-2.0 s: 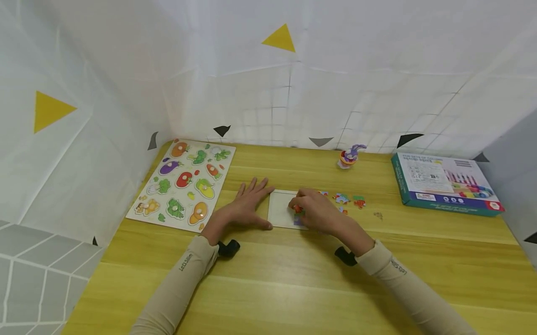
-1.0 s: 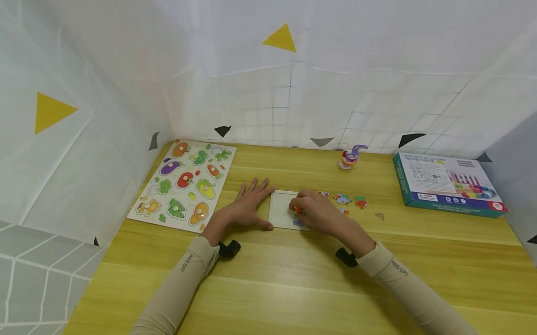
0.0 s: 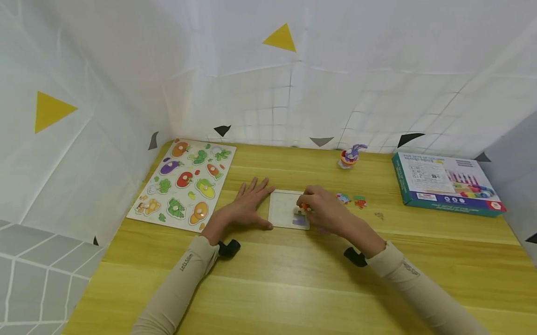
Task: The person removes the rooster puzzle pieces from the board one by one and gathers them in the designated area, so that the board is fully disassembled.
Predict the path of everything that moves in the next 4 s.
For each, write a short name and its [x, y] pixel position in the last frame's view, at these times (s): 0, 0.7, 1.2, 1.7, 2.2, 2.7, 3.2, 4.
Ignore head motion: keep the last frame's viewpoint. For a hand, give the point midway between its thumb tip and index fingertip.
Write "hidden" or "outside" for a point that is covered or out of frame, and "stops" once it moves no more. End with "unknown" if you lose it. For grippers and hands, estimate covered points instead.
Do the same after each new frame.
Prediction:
red-orange puzzle piece: [306, 207] [325, 205] [339, 206] [352, 208] [359, 211] [362, 214] stops
right hand: [306, 211] [326, 210] [340, 209] [351, 212] [359, 215] [362, 217] [363, 219] [354, 217]

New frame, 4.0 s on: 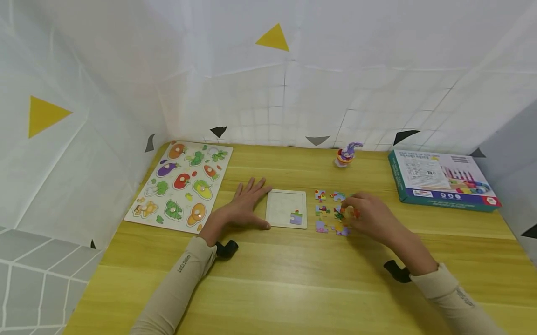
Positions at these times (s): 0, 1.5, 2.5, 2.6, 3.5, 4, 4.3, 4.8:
purple and green corner puzzle piece: [296, 218] [296, 218] [295, 218] [295, 217] [298, 218] [312, 221] [320, 222] [338, 223]
right hand: [351, 216] [312, 215] [297, 218] [296, 219] [298, 221] [312, 225] [319, 226] [337, 225]

